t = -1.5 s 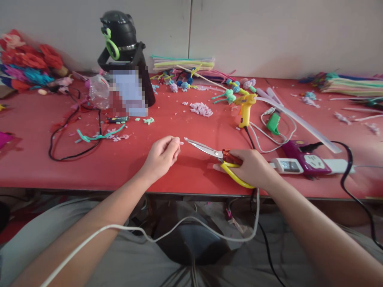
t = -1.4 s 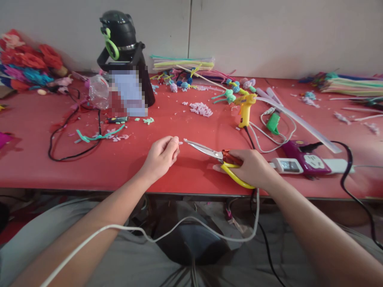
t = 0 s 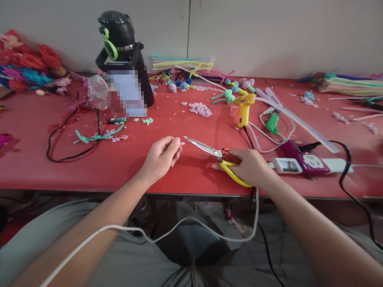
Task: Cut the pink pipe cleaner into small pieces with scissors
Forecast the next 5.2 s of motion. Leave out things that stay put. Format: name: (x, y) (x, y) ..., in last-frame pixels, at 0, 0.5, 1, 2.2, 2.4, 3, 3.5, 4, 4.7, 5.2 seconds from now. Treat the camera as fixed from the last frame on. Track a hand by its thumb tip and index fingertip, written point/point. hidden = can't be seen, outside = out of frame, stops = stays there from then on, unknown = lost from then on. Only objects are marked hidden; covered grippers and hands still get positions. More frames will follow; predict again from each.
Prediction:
yellow and red handled scissors: (221, 156) (221, 156) (217, 157) (215, 157) (217, 153) (217, 139) (206, 133) (212, 131) (210, 133) (206, 137)
short pink pipe cleaner piece: (182, 143) (156, 142) hidden hidden hidden hidden hidden hidden hidden hidden
short pink pipe cleaner piece: hidden hidden hidden (187, 104) (180, 106) (192, 145) (197, 145) (201, 145) (201, 148) (197, 147)
left hand: (180, 140)/(179, 153) (152, 139)/(148, 148) (169, 114)/(163, 127) (183, 105)/(185, 104) (174, 107)/(177, 108) (186, 145)/(188, 148) (189, 150)/(195, 151) (197, 147)/(198, 148) (198, 148)/(198, 151) (195, 147)/(194, 152)
right hand: (213, 165)/(236, 167) (212, 166)/(236, 168) (211, 165)/(228, 168) (209, 162)/(227, 165) (211, 160)/(227, 163) (203, 148)/(217, 155) (202, 150)/(209, 147) (201, 147)/(211, 144) (200, 151)/(211, 148) (196, 151)/(205, 148)

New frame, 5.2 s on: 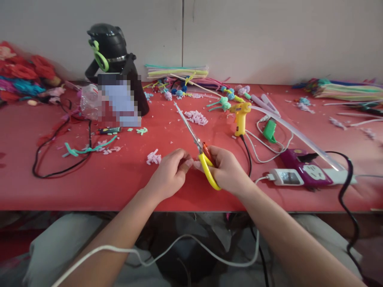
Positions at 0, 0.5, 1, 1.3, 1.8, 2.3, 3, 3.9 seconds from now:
yellow and red handled scissors: (202, 150) (221, 159) (218, 165) stops
short pink pipe cleaner piece: (193, 160) (176, 156) (177, 150) stops
left hand: (191, 160)/(189, 166) (173, 152)/(171, 162) (174, 146)/(171, 157) stops
right hand: (191, 166)/(201, 162) (210, 173)/(234, 171) (210, 178)/(233, 175) stops

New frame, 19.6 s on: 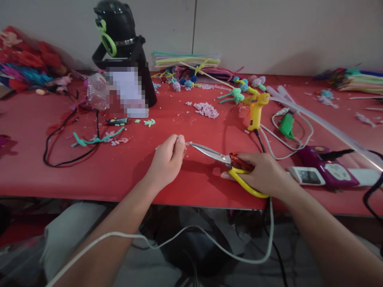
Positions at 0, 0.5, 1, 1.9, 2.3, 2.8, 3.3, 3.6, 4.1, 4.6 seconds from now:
short pink pipe cleaner piece: (187, 143) (186, 144) (187, 143) (185, 144) (184, 143) (185, 143) (187, 143) (186, 144) (163, 143) hidden
left hand: (184, 137)/(178, 153) (184, 137)/(179, 153) (185, 137)/(180, 153) (182, 137)/(175, 155) (181, 136)/(175, 155) (182, 136)/(176, 155) (184, 136)/(178, 155) (184, 136)/(178, 155) (166, 136)/(154, 152) (163, 126)/(154, 138)

